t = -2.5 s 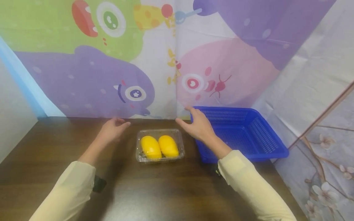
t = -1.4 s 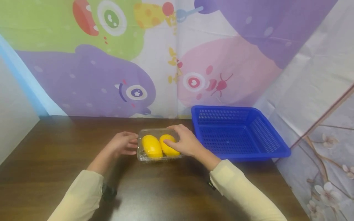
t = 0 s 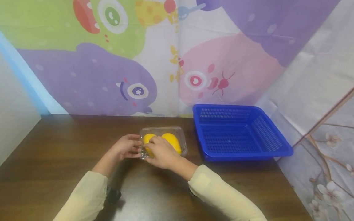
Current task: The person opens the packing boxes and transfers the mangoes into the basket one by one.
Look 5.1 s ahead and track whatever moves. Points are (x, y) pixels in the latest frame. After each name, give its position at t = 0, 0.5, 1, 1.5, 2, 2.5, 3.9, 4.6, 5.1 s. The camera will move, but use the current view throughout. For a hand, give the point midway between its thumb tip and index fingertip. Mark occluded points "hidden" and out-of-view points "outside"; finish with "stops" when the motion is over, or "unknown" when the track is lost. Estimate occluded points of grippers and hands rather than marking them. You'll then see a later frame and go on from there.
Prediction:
left hand: (141, 138) (141, 138) (141, 138) (141, 138) (141, 138) (140, 138) (137, 139) (137, 133) (136, 125)
right hand: (145, 151) (147, 152) (148, 152) (148, 154) (149, 152) (172, 148) (171, 153) (178, 139) (178, 117)

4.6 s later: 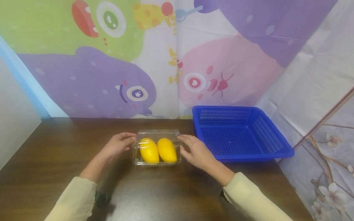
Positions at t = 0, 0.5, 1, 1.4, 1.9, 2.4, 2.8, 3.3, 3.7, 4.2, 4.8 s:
left hand: (136, 136) (135, 127) (135, 122) (135, 124) (135, 126) (136, 126) (137, 126) (137, 127) (137, 129) stops
right hand: (177, 141) (177, 119) (177, 112) (176, 116) (175, 120) (177, 123) (177, 124) (176, 126) (176, 128) (175, 131) (174, 127)

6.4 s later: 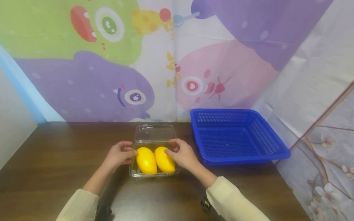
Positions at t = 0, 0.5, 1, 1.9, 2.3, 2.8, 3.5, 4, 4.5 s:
yellow mango: (165, 160) (165, 160) (164, 159) (163, 158) (162, 157) (162, 157) (162, 152) (164, 148) (167, 144)
right hand: (166, 145) (162, 149) (158, 152) (160, 155) (159, 154) (159, 154) (159, 150) (160, 144) (163, 141)

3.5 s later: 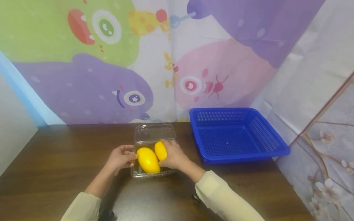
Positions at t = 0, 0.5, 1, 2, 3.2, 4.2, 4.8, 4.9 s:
yellow mango: (163, 152) (164, 148) (167, 144) (174, 137) (184, 130) (197, 128) (202, 128) (203, 128)
right hand: (159, 150) (160, 145) (163, 141) (170, 134) (180, 128) (191, 125) (196, 125) (197, 125)

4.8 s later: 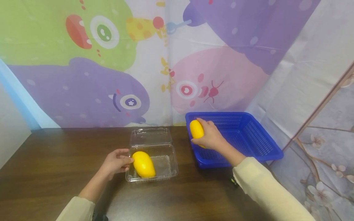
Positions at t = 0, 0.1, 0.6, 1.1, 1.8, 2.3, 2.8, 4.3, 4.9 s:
yellow mango: (198, 131) (199, 131) (203, 131) (207, 132) (210, 132) (213, 133) (218, 134) (226, 138) (230, 139)
right hand: (192, 128) (193, 128) (197, 129) (201, 129) (204, 129) (208, 130) (212, 130) (220, 134) (223, 135)

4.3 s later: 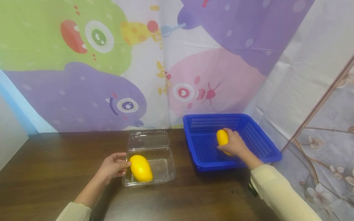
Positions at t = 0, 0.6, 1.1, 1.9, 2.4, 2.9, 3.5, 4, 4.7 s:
yellow mango: (224, 140) (228, 141) (230, 141) stops
right hand: (218, 136) (221, 137) (223, 137) stops

